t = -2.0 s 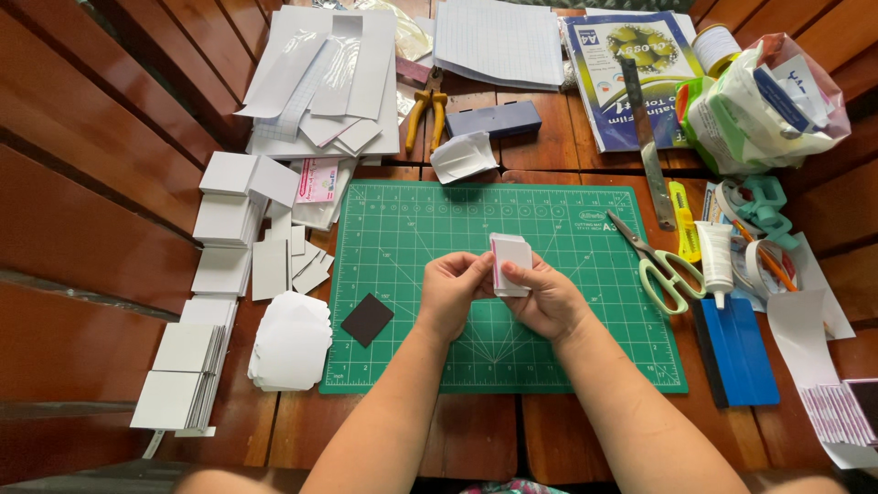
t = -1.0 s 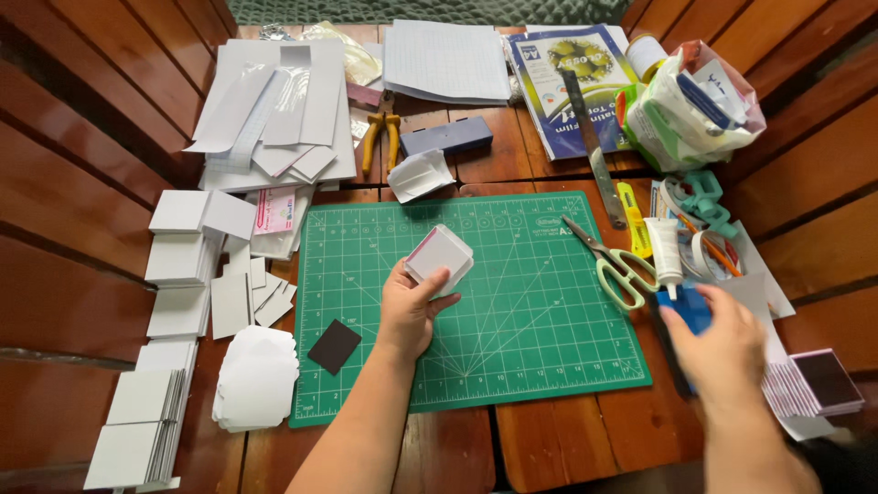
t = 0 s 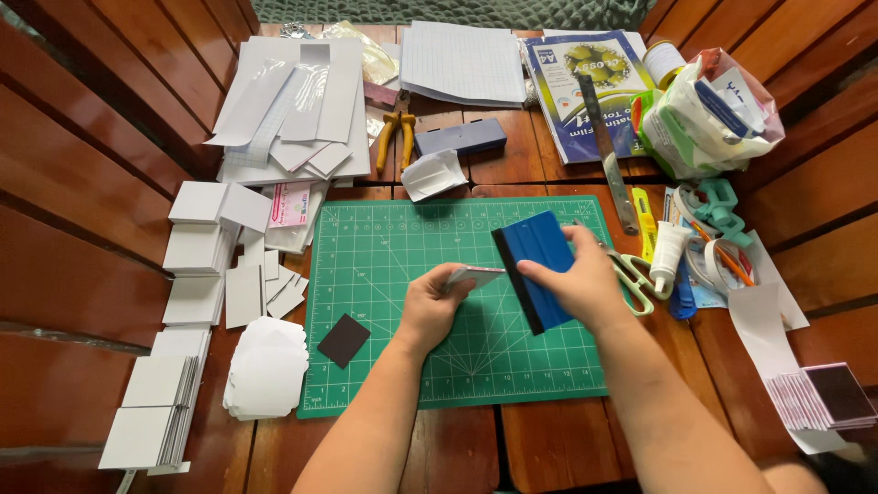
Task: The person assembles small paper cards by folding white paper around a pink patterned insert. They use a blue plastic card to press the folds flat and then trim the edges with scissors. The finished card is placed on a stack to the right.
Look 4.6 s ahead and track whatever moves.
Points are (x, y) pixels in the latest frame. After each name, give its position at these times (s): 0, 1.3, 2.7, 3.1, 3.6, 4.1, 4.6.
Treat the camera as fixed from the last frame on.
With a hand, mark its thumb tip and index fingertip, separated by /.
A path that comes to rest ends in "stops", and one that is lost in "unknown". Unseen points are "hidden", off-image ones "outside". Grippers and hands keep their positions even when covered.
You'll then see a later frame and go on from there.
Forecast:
small pink patterned card with white back: (475, 274) (470, 278) (461, 268) (453, 276) (458, 275) stops
blue plastic squeegee with black edge: (540, 270) (518, 273) (539, 249) (497, 267) (510, 266) (539, 246) (514, 264)
left hand: (475, 281)/(476, 272) (477, 284)/(483, 277) (472, 274)/(467, 269) (471, 275)/(465, 272) (475, 277)/(468, 278) (462, 269)/(458, 264) (462, 270)/(462, 264)
right hand: (511, 269)/(549, 238) (492, 266)/(524, 243) (515, 244)/(550, 218) (476, 260)/(512, 224) (491, 259)/(524, 228) (522, 244)/(558, 212) (497, 263)/(535, 232)

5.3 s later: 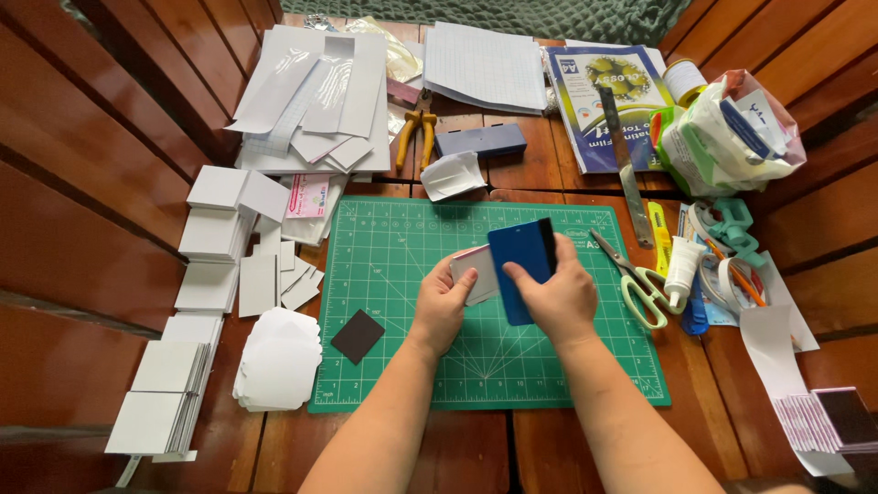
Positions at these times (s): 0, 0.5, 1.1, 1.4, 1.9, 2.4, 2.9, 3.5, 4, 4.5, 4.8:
small pink patterned card with white back: (475, 273) (475, 269) (468, 275) (467, 281) (478, 276) (465, 272) (507, 271) (515, 262) (500, 269) (511, 283) (514, 289)
blue plastic squeegee with black edge: (525, 270) (555, 271) (507, 276) (502, 281) (558, 281) (680, 386) (776, 399) stops
left hand: (476, 269)/(476, 250) (473, 267)/(474, 250) (469, 268)/(477, 252) (466, 269)/(475, 258) (475, 273)/(478, 258) (455, 260)/(458, 255) (489, 284)/(488, 261) (487, 274)/(484, 275) (482, 270)/(480, 267) (495, 278)/(488, 271) (499, 283)/(495, 273)
right hand: (507, 267)/(547, 238) (526, 258)/(570, 236) (491, 272)/(529, 239) (480, 279)/(515, 240) (535, 272)/(572, 242) (680, 356)/(720, 333) (571, 325)/(578, 301) (525, 279)/(530, 266) (520, 274)/(526, 241) (514, 287)/(509, 271) (510, 294)/(508, 283)

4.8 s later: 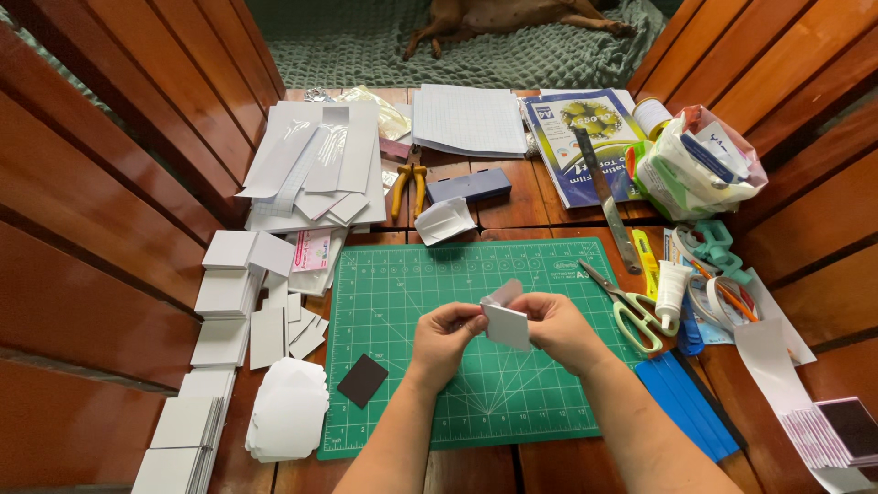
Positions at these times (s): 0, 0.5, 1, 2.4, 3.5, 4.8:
small pink patterned card with white back: (505, 322) (504, 296) (517, 332) (515, 344) (517, 342) (511, 320)
blue plastic squeegee with black edge: (690, 406) (690, 406) (690, 406) (688, 401) (554, 380) (531, 350)
white backing paper piece: hidden hidden (496, 318) (520, 337) (518, 333) (512, 294)
left hand: (490, 318)/(486, 309) (480, 319)/(504, 318) (509, 352)/(514, 360) (499, 334)/(499, 344) (502, 330)/(500, 328) (487, 286)/(494, 280)
right hand: (502, 328)/(499, 318) (506, 308)/(501, 301) (507, 334)/(503, 336) (664, 430)/(690, 386) (536, 373)/(518, 361) (515, 339)/(500, 330)

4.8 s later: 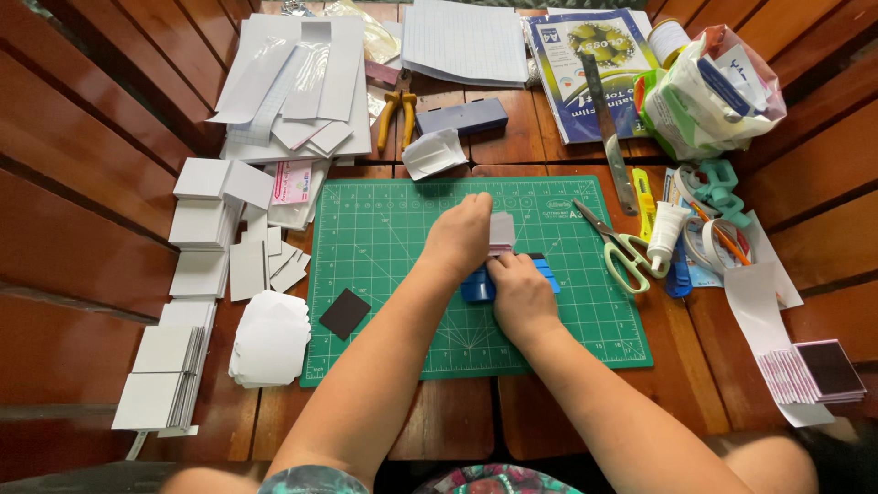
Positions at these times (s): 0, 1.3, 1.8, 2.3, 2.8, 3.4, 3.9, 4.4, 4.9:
blue plastic squeegee with black edge: (506, 279) (505, 283) (503, 281) (501, 282) (502, 276) (499, 272) (498, 271) (497, 266) (491, 249)
white backing paper piece: (501, 231) (422, 174) (424, 157) stops
left hand: (476, 223)/(483, 217) (403, 180)/(404, 174) (428, 188)/(420, 174) (457, 290)/(460, 280) (493, 331)/(495, 324) (509, 338)/(501, 302) (510, 339)/(500, 298) (514, 340)/(498, 296) (517, 331)/(501, 285)
right hand: (502, 277)/(487, 268) (500, 280)/(490, 279) (500, 280)/(488, 274) (499, 278)/(488, 280) (499, 271)/(491, 273) (500, 272)/(486, 266) (498, 270)/(485, 267) (501, 265)/(487, 257) (523, 259)/(502, 255)

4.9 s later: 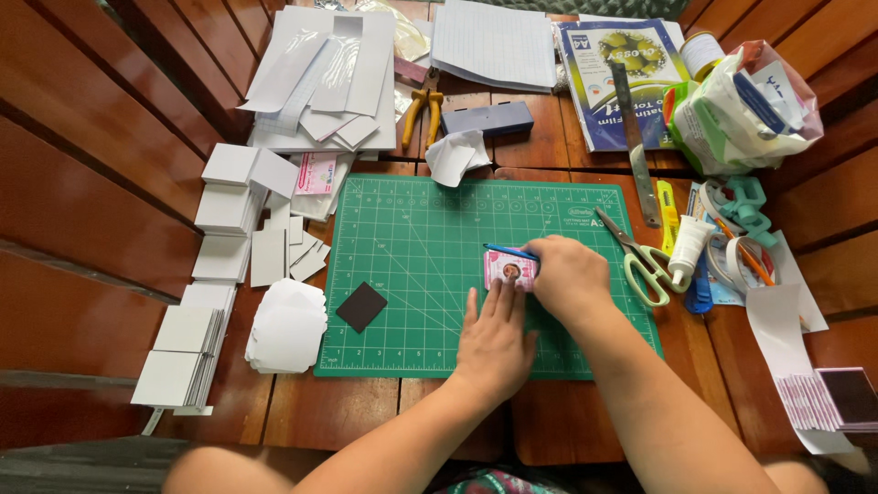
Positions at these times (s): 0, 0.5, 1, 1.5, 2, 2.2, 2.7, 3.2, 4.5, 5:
blue plastic squeegee with black edge: (514, 252) (517, 250) (541, 265) (552, 277) (546, 278) (550, 280) (550, 279) (555, 281) (553, 265) (627, 291)
left hand: (534, 336)/(520, 289) (530, 306)/(522, 273) (524, 278)/(528, 259) (526, 281)/(529, 261) (526, 282)/(530, 261) (526, 282)/(531, 262) (526, 281)/(533, 263) (527, 281)/(532, 262) (526, 282)/(533, 263) (515, 287)/(522, 279)
right hand: (544, 265)/(523, 259) (538, 268)/(530, 258) (542, 277)/(561, 236) (553, 276)/(578, 239) (548, 281)/(570, 241) (552, 281)/(574, 244) (552, 282)/(574, 242) (553, 280)/(581, 243) (549, 266)/(577, 231) (626, 300)/(651, 261)

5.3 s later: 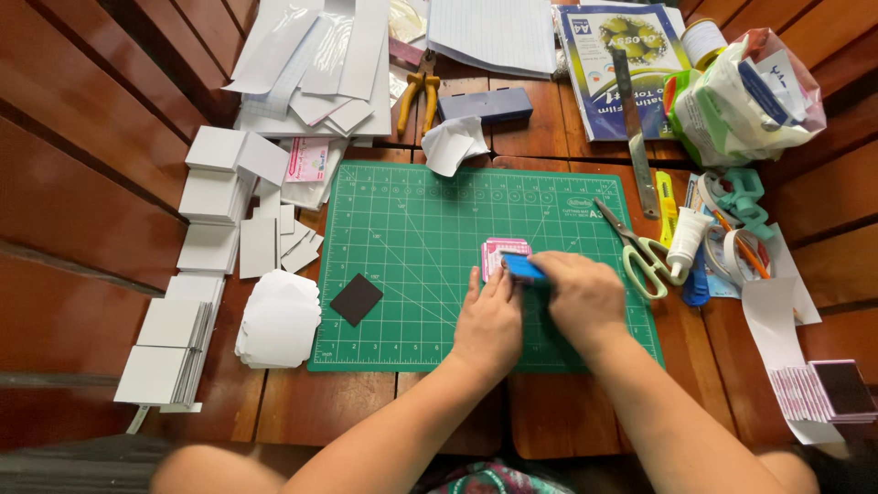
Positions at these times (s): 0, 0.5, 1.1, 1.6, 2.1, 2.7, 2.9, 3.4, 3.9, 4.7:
small pink patterned card with white back: (503, 258) (498, 262) (498, 261) (486, 255) (489, 259) (492, 262) (490, 263) (514, 262) (512, 245) (507, 215)
blue plastic squeegee with black edge: (525, 268) (502, 248) (525, 250) (513, 249) (517, 247) (520, 243) (513, 238) (630, 233) (718, 382) (712, 378)
left hand: (523, 308)/(521, 280) (522, 305)/(519, 283) (531, 316)/(532, 282) (566, 349)/(531, 296) (564, 350)/(532, 291) (565, 344)/(532, 286) (566, 342)/(533, 285) (533, 309)/(529, 252) (511, 266)/(523, 268) (482, 222)/(484, 200)
right hand: (559, 278)/(530, 260) (528, 250)/(503, 245) (543, 256)/(514, 258) (520, 263)/(500, 270) (515, 262)/(501, 263) (515, 263)/(503, 264) (505, 257)/(499, 264) (605, 234)/(602, 220) (703, 357)/(748, 314) (582, 279)/(592, 252)

